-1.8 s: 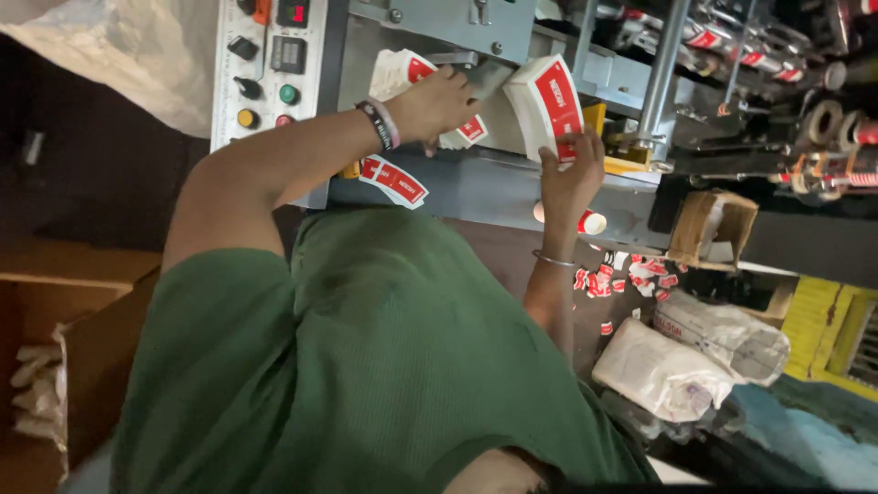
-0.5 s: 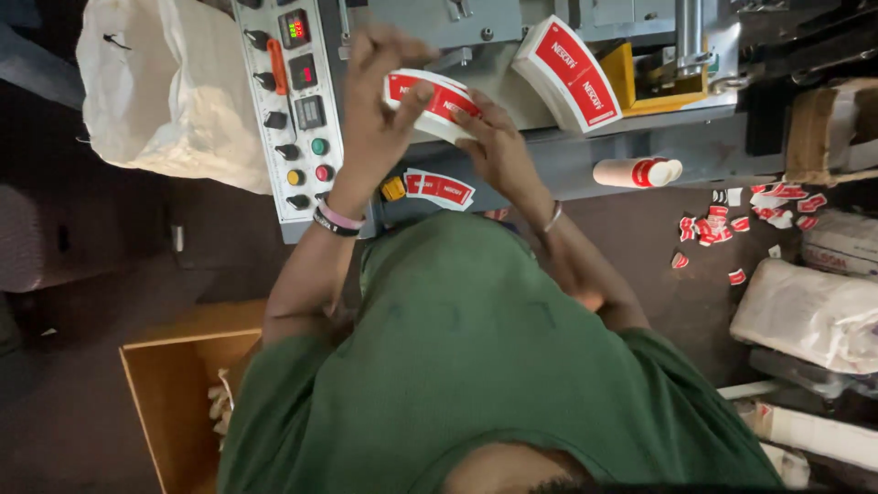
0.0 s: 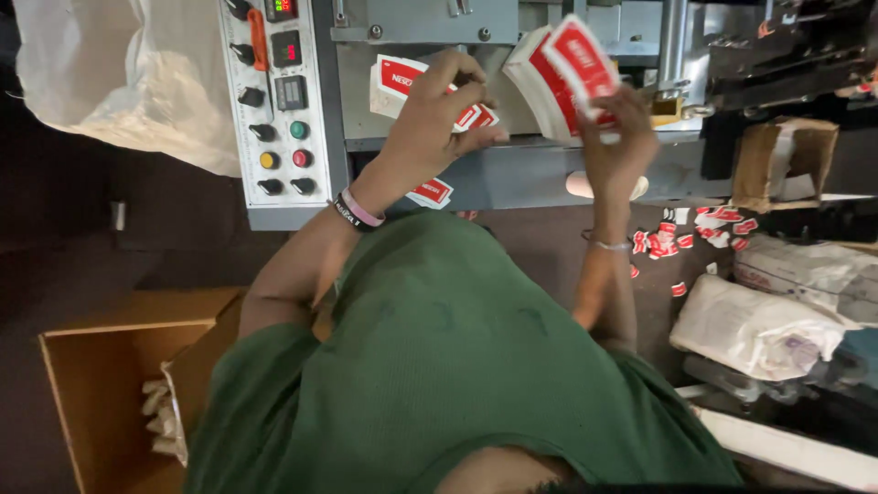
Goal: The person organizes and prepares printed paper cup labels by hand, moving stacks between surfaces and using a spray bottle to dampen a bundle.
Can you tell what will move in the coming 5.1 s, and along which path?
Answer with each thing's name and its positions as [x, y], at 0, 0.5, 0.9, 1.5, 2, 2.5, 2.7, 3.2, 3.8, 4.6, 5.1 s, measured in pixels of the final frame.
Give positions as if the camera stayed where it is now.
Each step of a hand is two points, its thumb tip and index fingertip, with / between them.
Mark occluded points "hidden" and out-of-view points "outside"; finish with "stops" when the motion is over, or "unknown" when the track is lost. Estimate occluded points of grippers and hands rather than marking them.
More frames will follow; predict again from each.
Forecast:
thin bundle of cup labels: [583, 66] [494, 98] [466, 66] [424, 103] [443, 88] [445, 78] [445, 78] [445, 78] hidden hidden hidden
thin bundle of cup labels: hidden hidden hidden hidden hidden hidden [567, 83] [577, 74] [484, 86] [433, 95] [443, 78]
left hand: [505, 140]/[489, 102] [527, 103]/[520, 51] [502, 58]/[492, 73] [433, 81]/[430, 70] [374, 67]/[368, 57] [357, 103]/[358, 90] [339, 98]/[348, 77] [526, 127]/[522, 55] [525, 101]/[514, 63] [443, 69]/[446, 61] [379, 51]/[369, 29]
right hand: [576, 121]/[593, 106] [473, 181]/[490, 152] [480, 142]/[494, 144] [445, 176]/[449, 140] [466, 134]/[466, 107] [490, 143]/[490, 135] [556, 129]/[569, 118] [558, 145]/[569, 127] [490, 154]/[503, 152] [442, 168]/[453, 141] [467, 110]/[482, 83]

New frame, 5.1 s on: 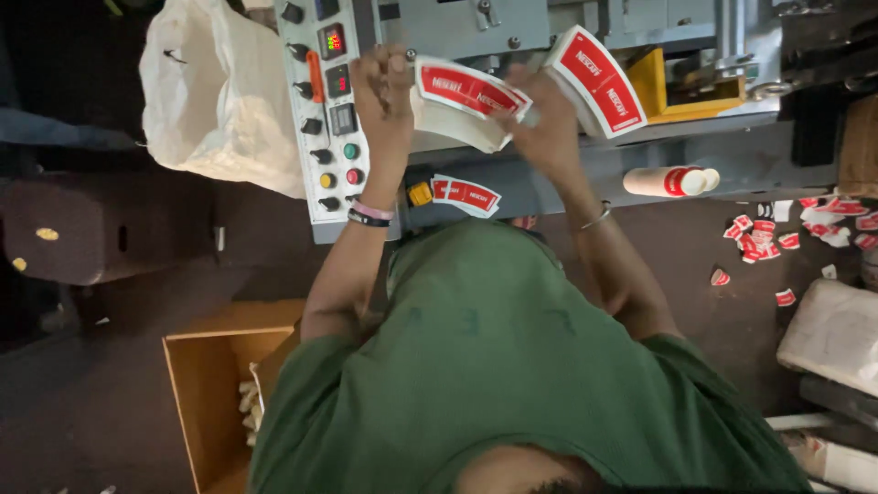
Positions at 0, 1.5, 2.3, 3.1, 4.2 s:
thick stack of red and white cup labels: [462, 118] [428, 43] [444, 115] [447, 107] outside
left hand: [406, 73]/[399, 55] [469, 50]/outside [459, 147]/[418, 83] [433, 141]/[421, 80] [422, 134]/[411, 84]
right hand: [496, 117]/[508, 90] [458, 112]/[463, 86] [489, 142]/[514, 74] [494, 135]/[519, 75] [631, 12]/outside

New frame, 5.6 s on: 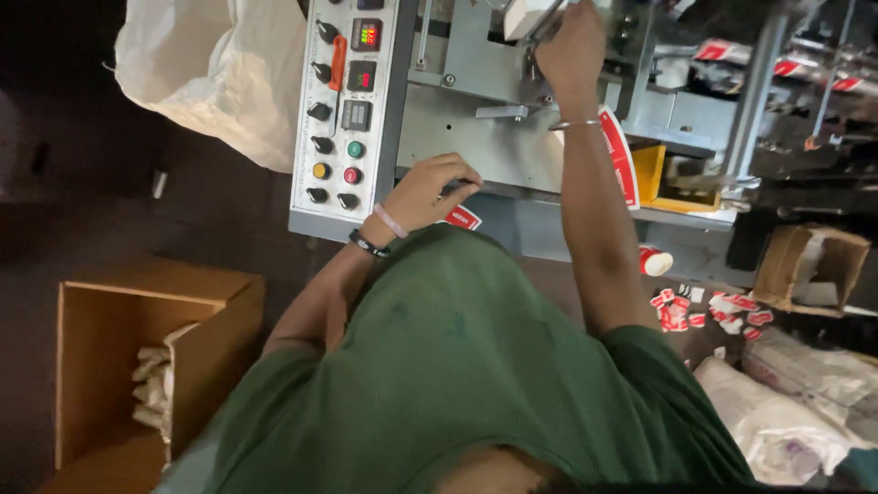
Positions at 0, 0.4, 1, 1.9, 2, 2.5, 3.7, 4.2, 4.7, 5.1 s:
thin bundle of cup labels: hidden [616, 142] [580, 164] [523, 160] [506, 151] [490, 151] stops
thin bundle of cup labels: hidden hidden hidden hidden hidden hidden [629, 147] [535, 173] [521, 173] [513, 147]
left hand: [474, 192]/[477, 183] [478, 198]/[480, 192] [554, 177]/[558, 120] [490, 144]/[482, 109] [483, 134]/[467, 90] [463, 150]/[453, 141] [522, 203]/[516, 165] [549, 170]/[530, 98] [540, 196]/[544, 134] [538, 164]/[525, 152]
right hand: [559, 36]/[561, 25] [612, 155]/[626, 137] [524, 216]/[539, 208] [492, 190]/[504, 170] [492, 180]/[501, 156] [501, 205]/[502, 196] [602, 186]/[625, 177] [527, 242]/[538, 207] [490, 235]/[507, 213] [504, 198]/[513, 188]

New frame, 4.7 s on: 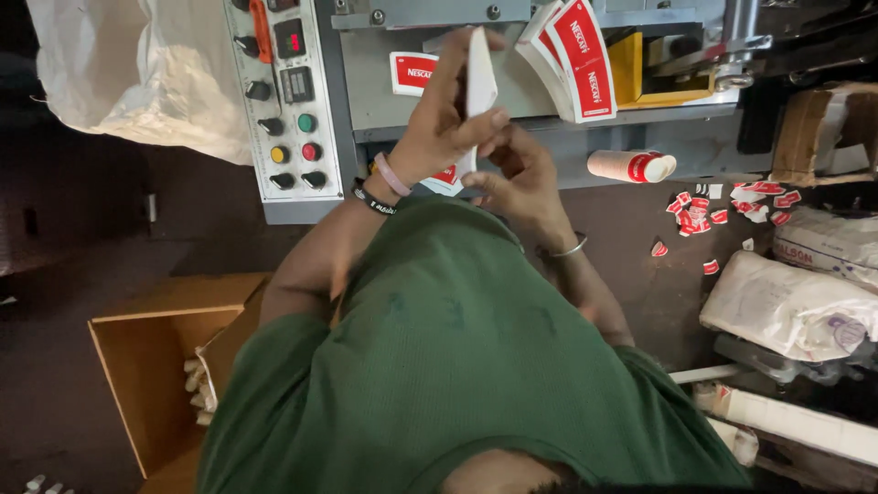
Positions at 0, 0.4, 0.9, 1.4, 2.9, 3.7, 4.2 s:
thin bundle of cup labels: [477, 96] [468, 70] [437, 74] [415, 78] [415, 78] hidden hidden
thin bundle of cup labels: hidden hidden hidden [641, 5] [429, 86] [453, 104] [482, 91]
thin bundle of cup labels: hidden hidden hidden hidden hidden [588, 50] [513, 38]
left hand: [506, 117]/[496, 42] [501, 82]/[486, 72] [483, 110]/[494, 43] [518, 115]/[524, 29] [434, 66]/[436, 47] [430, 134]/[443, 65] [549, 70]/outside
right hand: [467, 176]/[481, 148] [476, 132]/[484, 118] [522, 95]/[529, 67] [602, 94]/[616, 81] [446, 158]/[457, 119] [574, 100]/[590, 78] [517, 134]/[527, 109]

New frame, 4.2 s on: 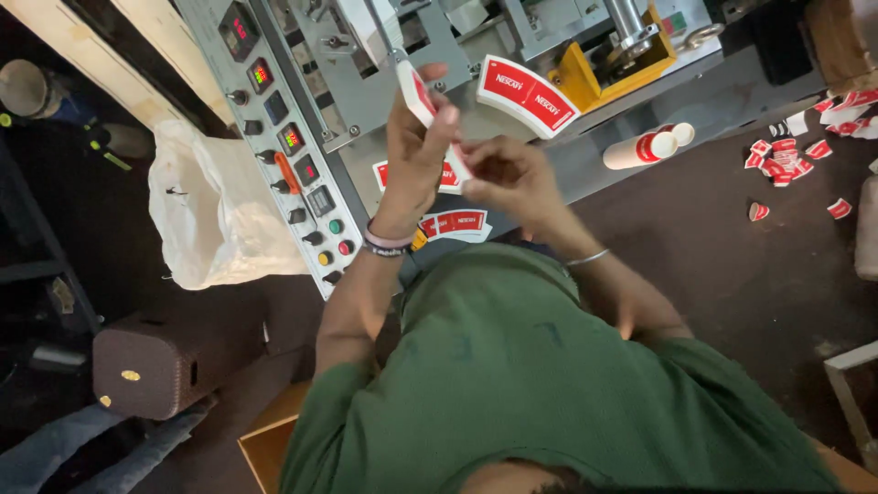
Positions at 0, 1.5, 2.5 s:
thin bundle of cup labels: [432, 121] [397, 176] [418, 171]
left hand: [470, 132]/[444, 71] [394, 145]/[403, 157] [460, 156]/[420, 90]
right hand: [474, 185]/[476, 162] [433, 204]/[450, 195] [510, 136]/[518, 121]

